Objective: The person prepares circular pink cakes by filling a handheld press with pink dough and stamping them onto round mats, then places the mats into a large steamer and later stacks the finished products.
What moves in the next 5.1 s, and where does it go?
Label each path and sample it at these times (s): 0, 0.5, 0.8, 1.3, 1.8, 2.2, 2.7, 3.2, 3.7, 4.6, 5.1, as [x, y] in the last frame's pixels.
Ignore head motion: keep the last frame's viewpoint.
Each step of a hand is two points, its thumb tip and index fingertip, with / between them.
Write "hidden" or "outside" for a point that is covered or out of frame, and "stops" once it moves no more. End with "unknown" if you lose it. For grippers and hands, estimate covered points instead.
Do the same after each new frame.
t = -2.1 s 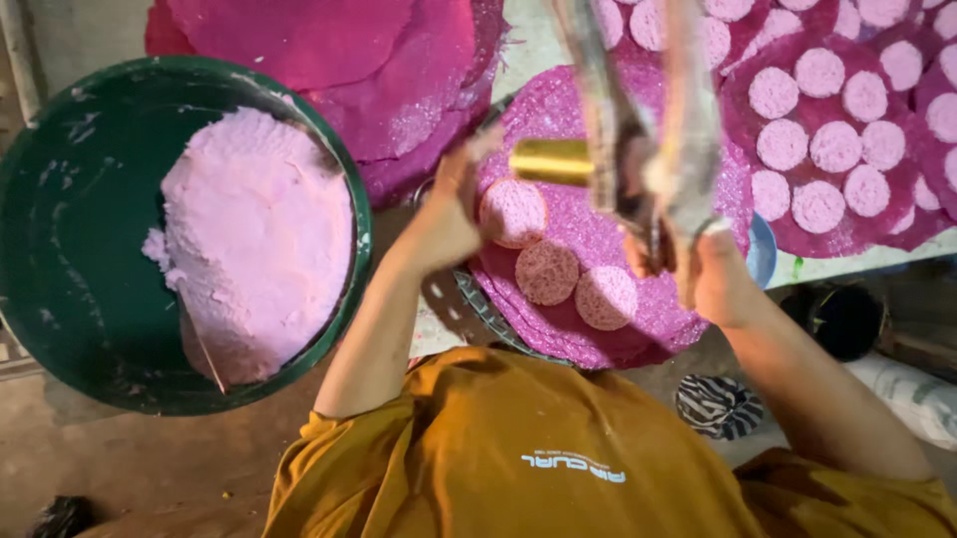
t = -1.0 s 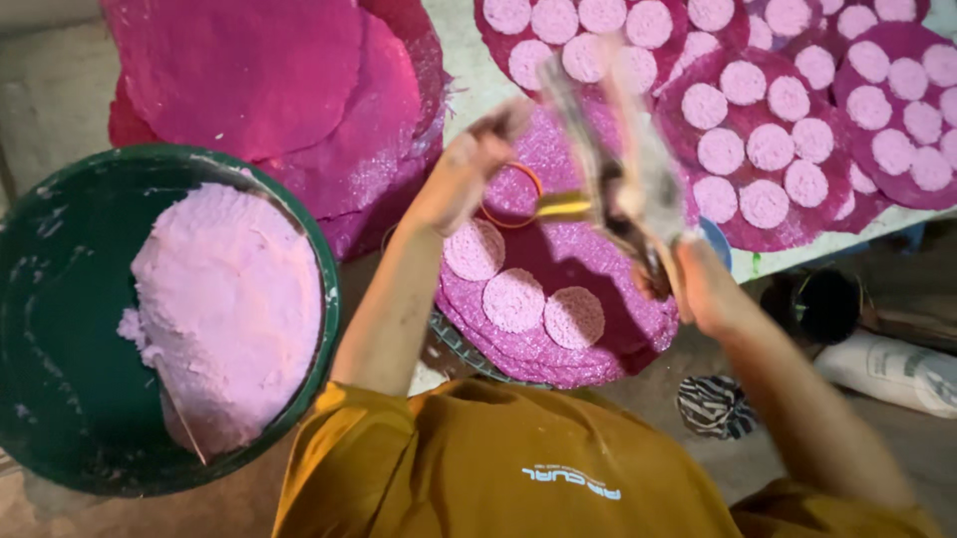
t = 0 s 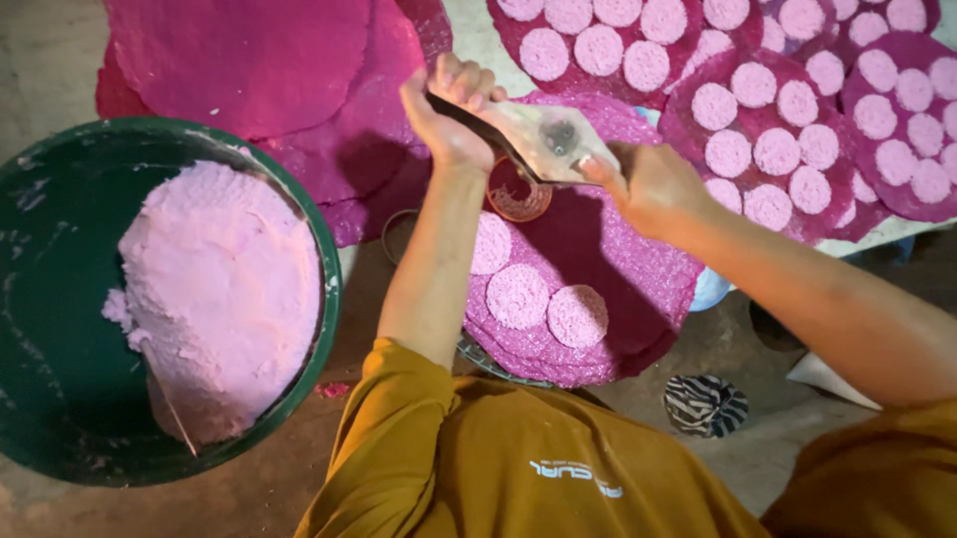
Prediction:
wooden dough press with brass nozzle: [544, 145] [558, 155] [547, 150] [571, 144] [655, 163] [710, 210] [737, 240] [764, 250] [503, 483] outside outside
orange ring mold: [519, 190] [519, 190] [519, 190] [519, 190] [526, 186] [526, 185] [513, 182] [560, 226] [530, 226] stops
left hand: [421, 67]/[445, 90] [431, 86]/[457, 105] [424, 70]/[450, 89] [479, 136]/[513, 147] [506, 203]/[516, 192] [512, 222]/[530, 181] [534, 211]/[497, 131] [566, 268]/[539, 222] [525, 487]/[536, 449] outside outside
right hand: [585, 157]/[595, 160] [591, 161]/[601, 177] [588, 161]/[592, 172] [614, 169]/[603, 181] [687, 213]/[637, 237] [730, 263]/[672, 258] [756, 286]/[693, 274] [775, 301]/[716, 281] outside/[583, 454] outside [91, 391]/[90, 374]

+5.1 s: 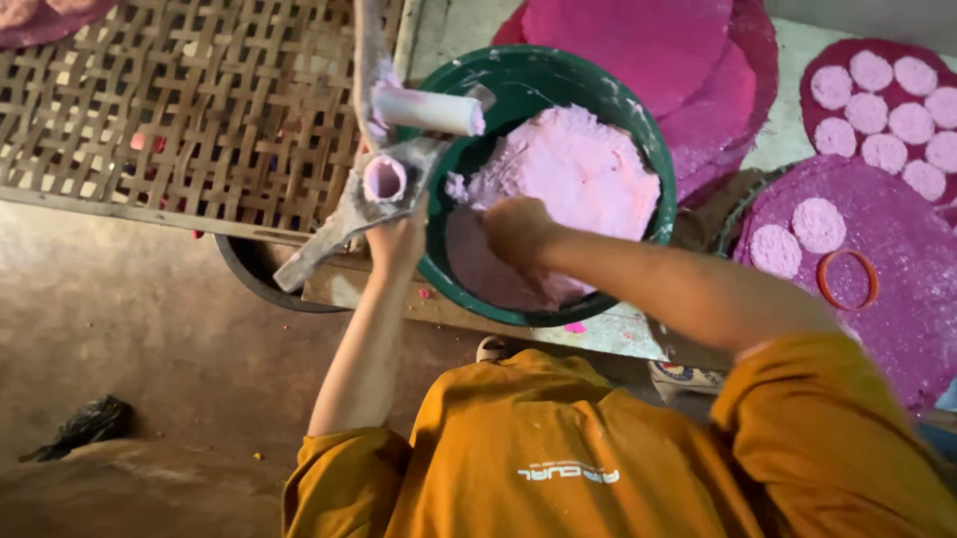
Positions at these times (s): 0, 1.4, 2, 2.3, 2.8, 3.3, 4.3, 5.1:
wooden dough press with brass nozzle: [392, 172] [539, 207] [568, 218] [501, 191] [504, 163] [526, 169] [527, 226] [493, 164]
wooden-handled spatula: [535, 281] [687, 192] [719, 241] [798, 234] [640, 232] [631, 223] [785, 232] [591, 257]
left hand: [421, 182]/[393, 153] [546, 242]/[529, 154] [585, 240]/[573, 188] [543, 183]/[521, 137] [517, 162]/[487, 113] [549, 186]/[524, 134] [536, 244]/[531, 178] [513, 186]/[485, 121]
right hand: [507, 250]/[505, 238] [625, 217]/[614, 207] [649, 252]/[634, 233] [750, 241]/[722, 201] [667, 264]/[647, 224] [650, 246]/[639, 211] [720, 259]/[687, 232] [610, 273]/[596, 239]

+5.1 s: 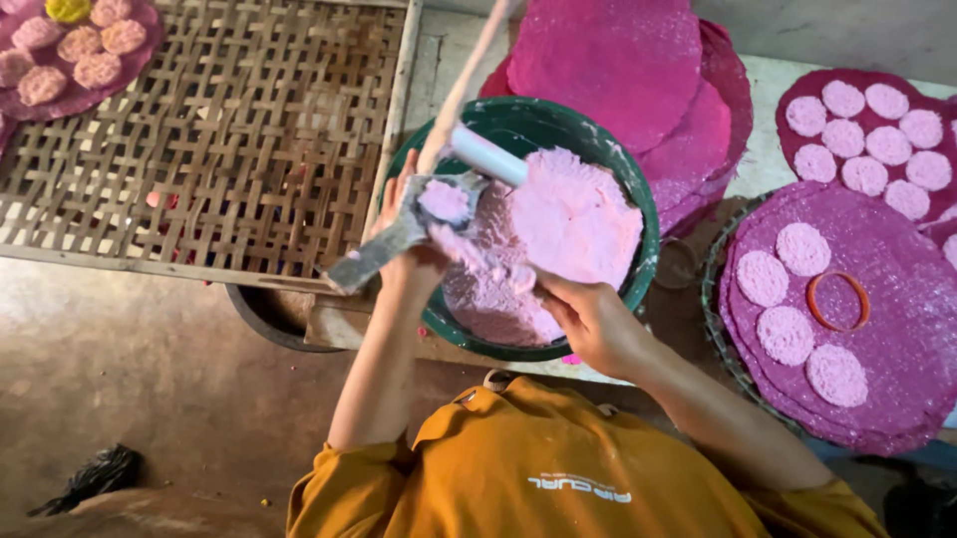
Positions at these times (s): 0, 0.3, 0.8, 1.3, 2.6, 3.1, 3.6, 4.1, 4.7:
wooden dough press with brass nozzle: [434, 202] [449, 206] [495, 201] [846, 376] outside outside outside outside outside
wooden-handled spatula: [531, 284] [546, 259] [553, 274] stops
left hand: [455, 221]/[423, 164] [477, 210]/[441, 168] [517, 249]/[524, 232] [826, 418]/[819, 366] [956, 206]/outside [902, 172]/[933, 170] [852, 171]/[883, 184] [882, 147]/[907, 162] [899, 150]/[922, 164]
right hand: [543, 298]/[528, 266] [542, 266]/[534, 236] [612, 237]/[633, 183] [955, 425]/outside outside outside outside outside outside

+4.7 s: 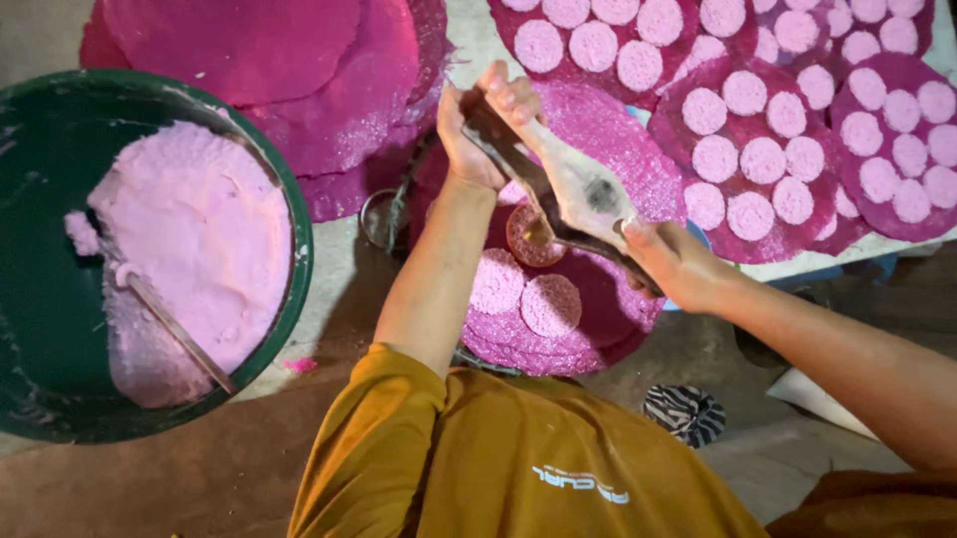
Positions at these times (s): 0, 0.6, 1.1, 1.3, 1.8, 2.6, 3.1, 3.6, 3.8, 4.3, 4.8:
wooden dough press with brass nozzle: [580, 197] [672, 232] [767, 299] [778, 311] [762, 286] [722, 298] [619, 267] [543, 245] [520, 251] [538, 233] [546, 239]
orange ring mold: [537, 235] [545, 232] [608, 241] [629, 289] [629, 289] [524, 293] [508, 279] stops
round tray stacked with magenta mats: [546, 227] [546, 227] [546, 227] [546, 227] [521, 231] [523, 192] stops
left hand: [458, 81]/[488, 92] [541, 258]/[544, 168] [574, 287]/[595, 184] [549, 270]/[535, 171] [388, 288]/[361, 235] [491, 314]/[498, 303] [521, 259]/[512, 192] [381, 151]/[426, 171] [352, 162]/[399, 184] [384, 142]/[420, 170] [410, 154]/[433, 176]
right hand: [633, 223]/[634, 273] [730, 307]/[647, 267] [788, 371]/[754, 292] [779, 397]/[740, 306] [769, 372]/[712, 302] [741, 378]/[687, 289] [664, 313]/[613, 317] [602, 251]/[615, 305] [576, 259]/[592, 304] [581, 248]/[578, 247] [589, 250]/[590, 263]

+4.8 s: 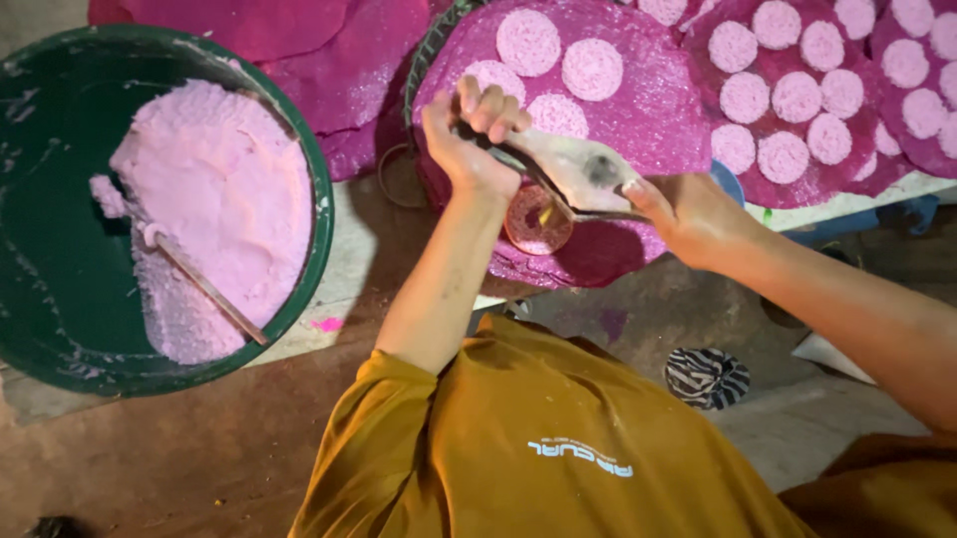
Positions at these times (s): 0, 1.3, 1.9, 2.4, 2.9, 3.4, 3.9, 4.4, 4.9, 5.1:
wooden dough press with brass nozzle: [580, 176] [760, 226] [796, 236] [814, 241] [716, 220] [460, 481] outside outside outside outside
orange ring mold: [538, 220] [535, 211] [531, 214] [589, 192] [577, 191] [566, 191] stops
wooden-handled spatula: [208, 288] [208, 288] [208, 288] [208, 288] [208, 288] [208, 288] [208, 288] [183, 291] [133, 264] [159, 287]
left hand: [438, 92]/[461, 114] [545, 254]/[537, 170] [546, 259]/[528, 168] [611, 235]/[608, 158] [621, 266]/[631, 187] [437, 422]/[456, 397] outside/[10, 446] outside outside outside
right hand: [626, 186]/[628, 204] [792, 286]/[713, 259] [819, 296]/[736, 268] [835, 303]/[755, 272] [716, 274]/[706, 278] [523, 534]/[520, 438] [201, 378]/[205, 341] [82, 306]/[127, 274] [103, 287]/[81, 282] [130, 329]/[91, 315]

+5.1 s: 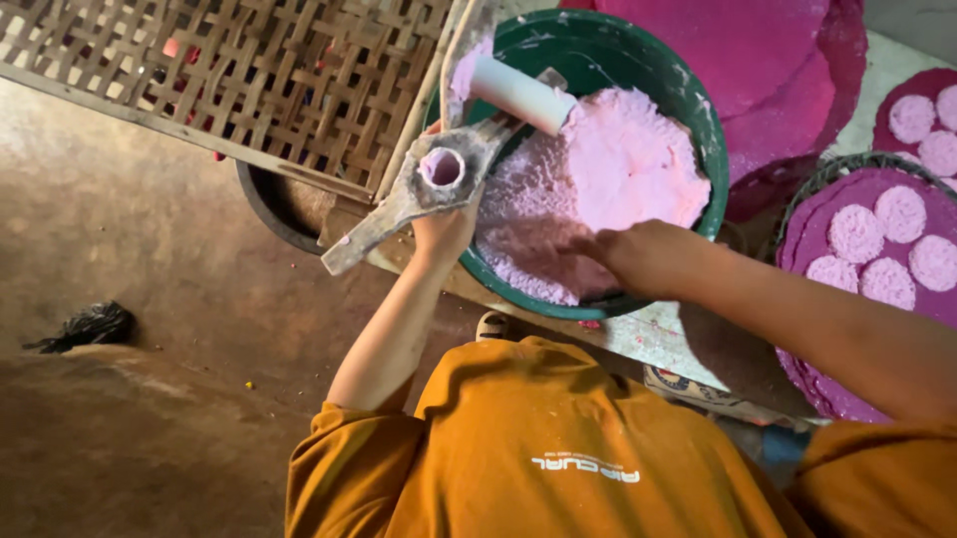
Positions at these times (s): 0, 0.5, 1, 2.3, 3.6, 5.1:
wooden dough press with brass nozzle: [446, 164] [525, 198] [550, 242] [526, 159] outside outside
orange ring mold: [903, 366] [903, 366] [903, 366] [903, 366] [903, 366] [845, 293]
wooden-handled spatula: [598, 250] [712, 266] [712, 273] [612, 243] [647, 241] [647, 241]
left hand: [484, 162]/[453, 124] [541, 208]/[536, 143] [579, 246]/[572, 240] [541, 179]/[518, 115] outside [929, 304]/[952, 290]
right hand: [605, 279]/[567, 246] [743, 291]/[709, 266] [674, 290]/[655, 263] [624, 267]/[621, 226] outside outside

